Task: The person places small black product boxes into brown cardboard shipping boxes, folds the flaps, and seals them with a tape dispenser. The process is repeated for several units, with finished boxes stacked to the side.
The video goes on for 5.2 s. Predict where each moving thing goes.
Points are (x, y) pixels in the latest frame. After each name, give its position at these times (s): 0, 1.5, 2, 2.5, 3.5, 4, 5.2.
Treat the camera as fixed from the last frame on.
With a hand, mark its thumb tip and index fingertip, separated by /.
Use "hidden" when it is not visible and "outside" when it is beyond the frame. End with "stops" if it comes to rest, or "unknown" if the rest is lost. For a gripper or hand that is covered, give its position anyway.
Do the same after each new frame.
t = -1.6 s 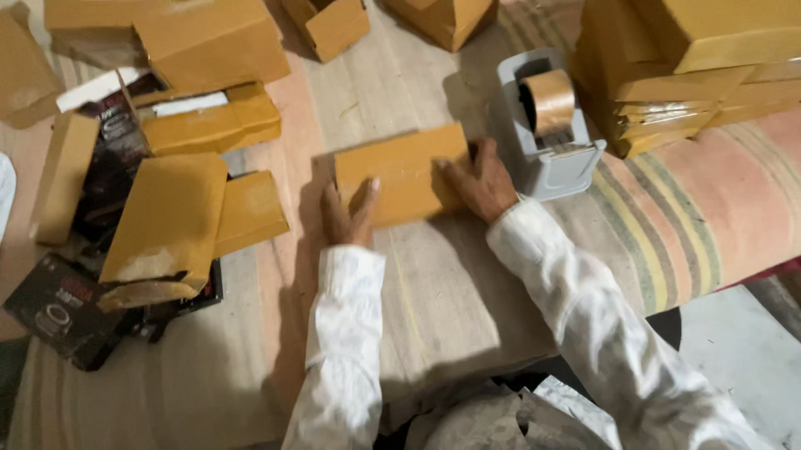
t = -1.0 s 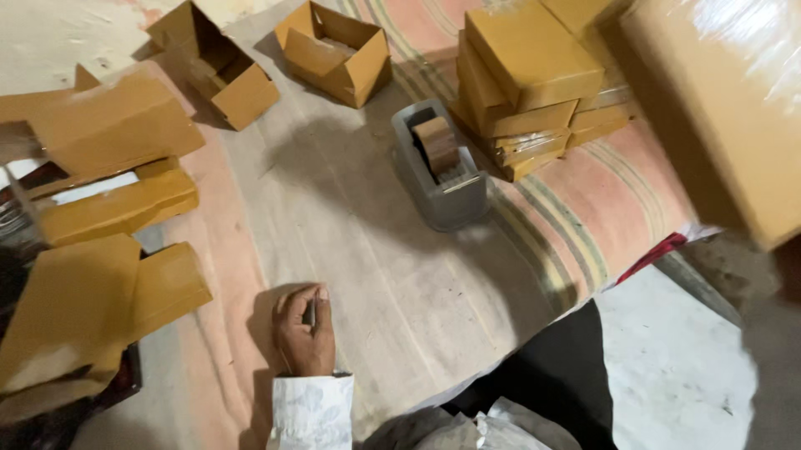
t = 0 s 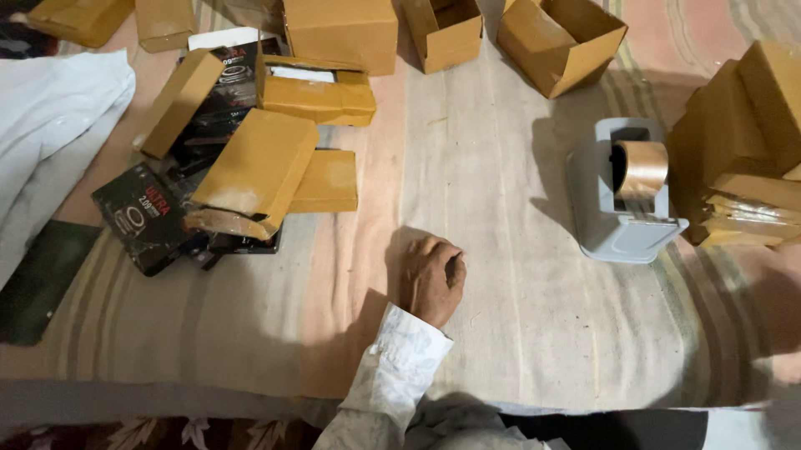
brown cardboard shipping box with white lining: (561, 44) (439, 214) (456, 222) (452, 222) (448, 221) (455, 209) (467, 211)
black ULTRA smartwatch box: (250, 238) (250, 238) (250, 238) (233, 246) (642, 233) (655, 226) (507, 186)
left hand: (458, 259)/(455, 257) (393, 179)/(359, 166) (378, 257)/(361, 244) (241, 238)/(239, 245) (444, 257)/(414, 188) (444, 240)/(440, 236) (448, 256)/(450, 260)
right hand: (790, 347)/(793, 339) (541, 272)/(516, 261) (536, 271)/(521, 249) (468, 320)/(453, 311) (734, 263)/(702, 256) (706, 252)/(691, 227) (543, 174)/(569, 164)

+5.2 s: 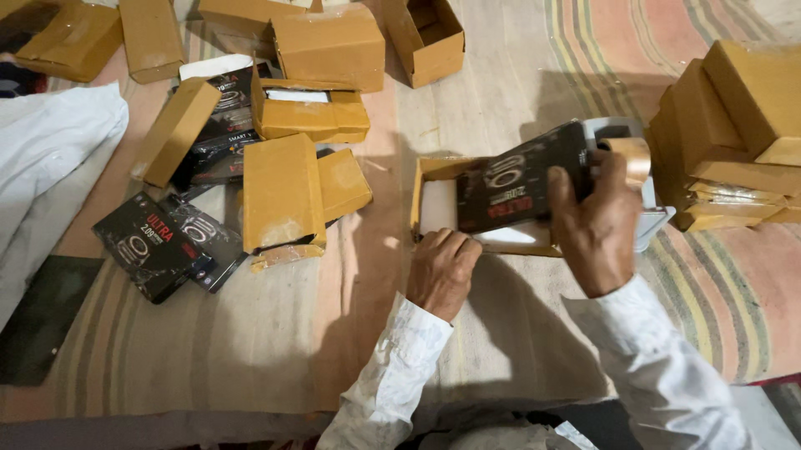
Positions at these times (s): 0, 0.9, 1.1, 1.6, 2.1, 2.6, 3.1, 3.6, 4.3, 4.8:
black ULTRA smartwatch box: (526, 179) (484, 204) (484, 204) (484, 204) (484, 204) (484, 204) (484, 204) (484, 204) (484, 204) hidden
left hand: (468, 251)/(471, 255) (473, 246)/(463, 246) (465, 250)/(456, 248) (499, 247)/(468, 210) (494, 239)/(475, 189) (471, 244)/(415, 196) (409, 199)/(405, 183) (431, 166)/(437, 161) (434, 198)/(426, 168) (458, 204)/(456, 195)
right hand: (559, 166)/(583, 155) (567, 213)/(577, 191) (548, 239)/(573, 200) (538, 235)/(550, 206) (539, 239)/(566, 189) (552, 237)/(546, 204) (547, 237)/(542, 200) (545, 240)/(544, 195) (557, 222)/(542, 205) (557, 221)/(556, 189)

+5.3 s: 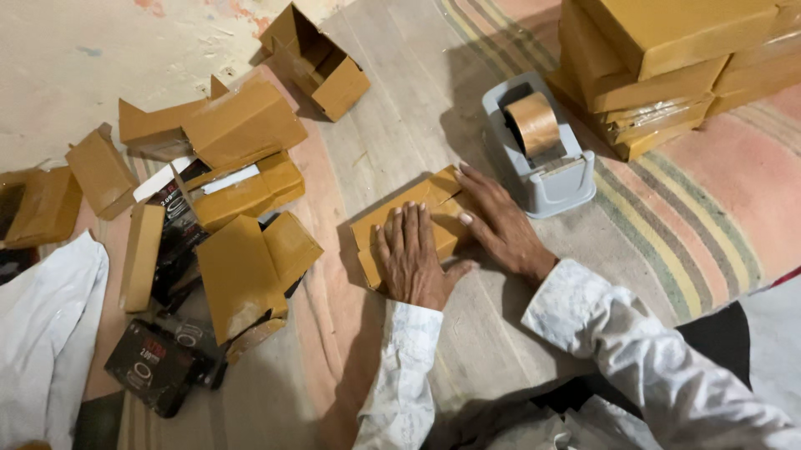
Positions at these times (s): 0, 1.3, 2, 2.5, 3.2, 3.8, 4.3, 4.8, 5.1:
brown cardboard shipping box with white lining: (414, 226) (425, 210) (428, 207) (420, 219) (415, 212) (409, 217) (435, 224) (421, 257) (422, 259)
strip of clear tape: hidden hidden hidden hidden (556, 177) (548, 221) (510, 269) (404, 253) (406, 257)
left hand: (470, 260)/(421, 202) (426, 226)/(424, 185) (513, 230)/(444, 187) (525, 203)/(451, 176) (527, 199)/(450, 177) (502, 198)/(437, 175) (451, 206)/(428, 162) (386, 247)/(359, 248) (371, 250)/(356, 252)
right hand: (466, 215)/(463, 174) (463, 269)/(451, 226) (597, 154)/(614, 138) (537, 145)/(554, 127) (559, 185)/(573, 180) (558, 226)/(565, 229) (526, 258)/(517, 258) (416, 244)/(425, 241) (398, 247)/(416, 246)

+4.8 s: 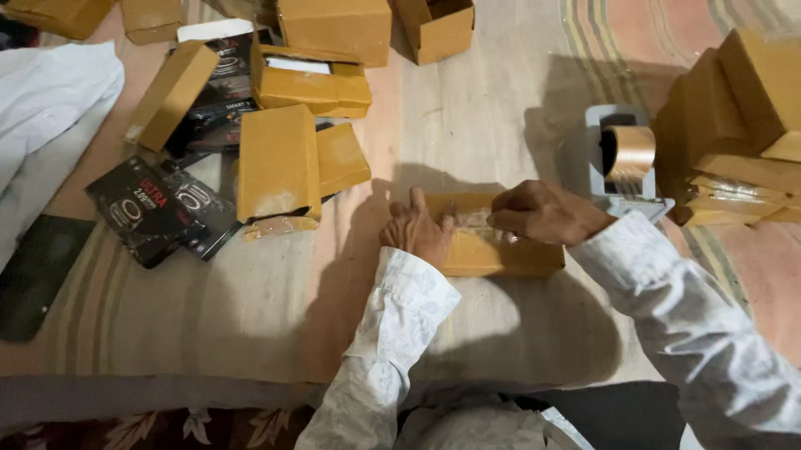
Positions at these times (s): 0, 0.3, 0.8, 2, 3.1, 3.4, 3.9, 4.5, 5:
left hand: (450, 211)/(419, 200) (437, 207)/(416, 203) (446, 222)/(413, 190) (415, 214)/(415, 198) (477, 189)/(458, 195) (487, 204)/(456, 181) (476, 218)/(473, 187) (469, 189)/(455, 185) (475, 235)/(463, 203)
right hand: (497, 219)/(498, 221) (468, 215)/(480, 222) (465, 221)/(488, 216) (425, 209)/(439, 174) (501, 196)/(518, 194) (492, 209)/(516, 194) (479, 215)/(503, 191) (482, 207)/(493, 202) (484, 230)/(509, 192)

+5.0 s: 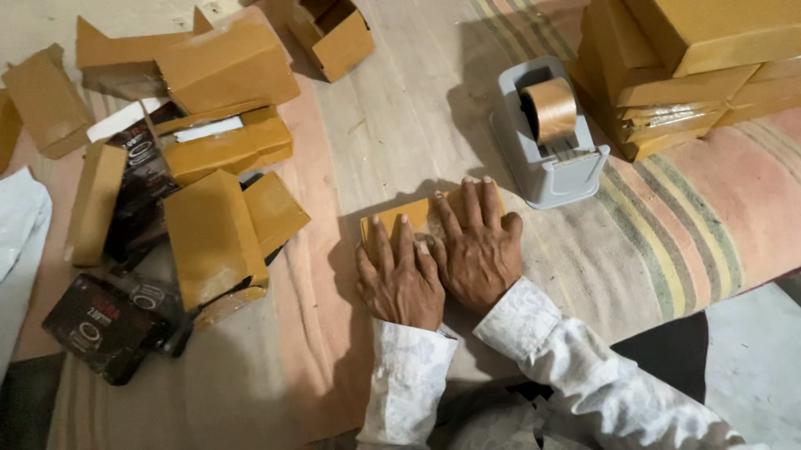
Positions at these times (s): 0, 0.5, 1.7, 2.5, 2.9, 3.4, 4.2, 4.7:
brown cardboard shipping box with white lining: (434, 234) (436, 225) (435, 229) (443, 239) (445, 246) (448, 248) (444, 257) (427, 206)
left hand: (423, 246)/(404, 216) (418, 219)/(406, 188) (413, 196)/(393, 201) (419, 247)/(392, 199) (446, 294)/(409, 251) (413, 246)/(406, 219) (380, 265)/(367, 235) (374, 223)/(348, 219)
right hand: (431, 238)/(445, 191) (431, 215)/(443, 179) (422, 195)/(450, 186) (449, 231)/(468, 182) (447, 295)/(450, 237) (431, 259)/(444, 212) (507, 231)/(506, 206) (473, 187)/(499, 172)

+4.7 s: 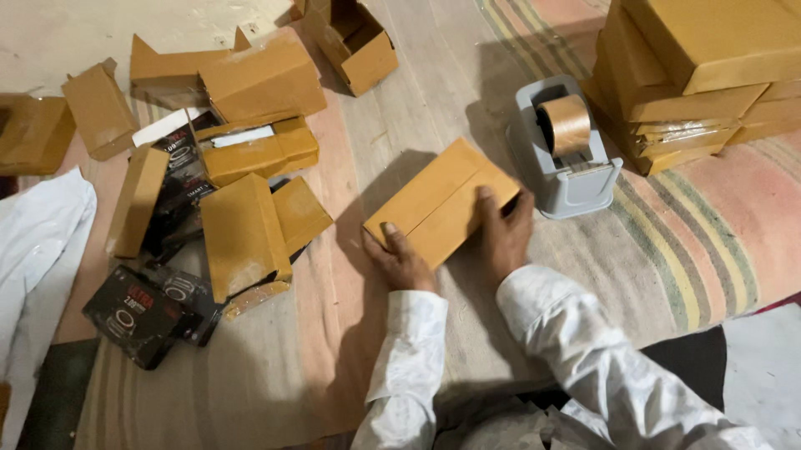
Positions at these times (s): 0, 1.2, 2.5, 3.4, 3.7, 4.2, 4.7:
brown cardboard shipping box with white lining: (441, 206) (464, 205) (460, 206) (453, 207) stops
left hand: (390, 221)/(366, 218) (439, 183)/(432, 172) (446, 201)/(411, 180) (439, 195)/(404, 181) (430, 185)/(408, 180) (435, 183)/(407, 182) (439, 186)/(408, 188)
right hand: (484, 189)/(509, 176) (452, 188)/(462, 177) (458, 197)/(490, 160) (457, 195)/(498, 158) (452, 183)/(490, 160) (460, 180)/(484, 162) (461, 179)/(482, 159)

